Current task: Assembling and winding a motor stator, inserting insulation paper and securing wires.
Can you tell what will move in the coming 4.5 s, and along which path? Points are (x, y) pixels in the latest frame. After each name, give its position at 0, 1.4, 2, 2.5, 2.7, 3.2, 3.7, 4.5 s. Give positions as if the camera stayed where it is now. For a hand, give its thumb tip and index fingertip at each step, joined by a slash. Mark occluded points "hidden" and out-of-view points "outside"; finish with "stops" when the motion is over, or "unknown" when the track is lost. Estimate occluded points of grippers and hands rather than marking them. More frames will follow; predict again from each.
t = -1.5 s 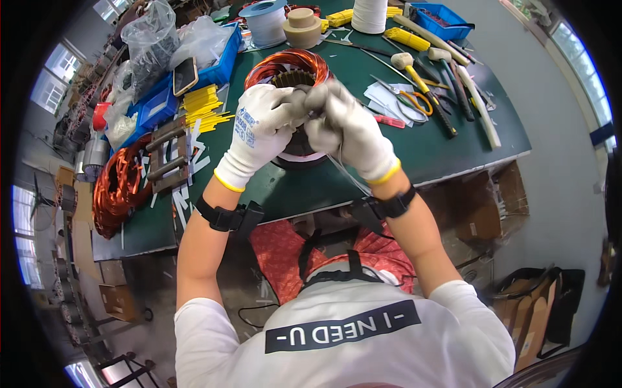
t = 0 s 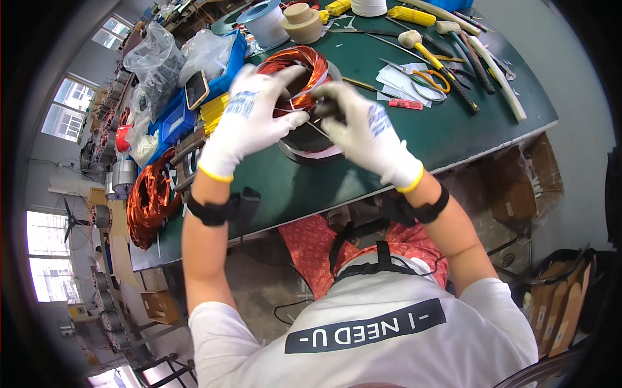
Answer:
white binding string: (316, 126) (399, 158) (367, 149) (348, 160) (311, 140) (316, 116) (321, 120) (356, 172)
left hand: (303, 116)/(300, 88) (299, 117)/(297, 101) (302, 123)/(298, 103) (307, 127)/(296, 79) (304, 123)/(306, 87) (308, 123)/(314, 98) (311, 119)/(302, 97) (300, 117)/(298, 72)
right hand: (325, 123)/(317, 97) (489, 266)/(489, 258) (425, 217)/(422, 213) (406, 170)/(403, 158) (312, 170)/(307, 161) (346, 144)/(333, 156) (345, 162)/(337, 166) (316, 129)/(313, 105)

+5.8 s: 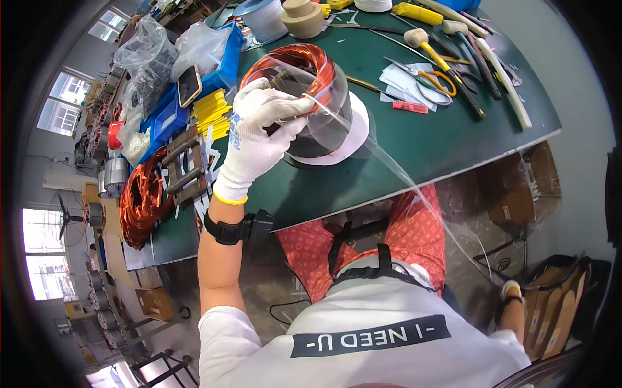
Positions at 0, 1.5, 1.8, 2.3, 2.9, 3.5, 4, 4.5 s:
white binding string: (389, 163) (319, 122) (319, 133) (349, 167) (366, 160) (357, 162) (379, 162) (328, 188)
left hand: (301, 119)/(303, 108) (307, 122)/(322, 106) (306, 119)/(296, 92) (313, 117)/(280, 77) (312, 115)/(208, 93) (307, 116)/(309, 105) stops
right hand: (491, 269)/(493, 264) (344, 161)/(327, 168) (328, 170)/(316, 172) (382, 118)/(365, 98) (336, 117)/(308, 100) (355, 126)/(344, 104) (479, 258)/(480, 252) (453, 210)/(445, 206)

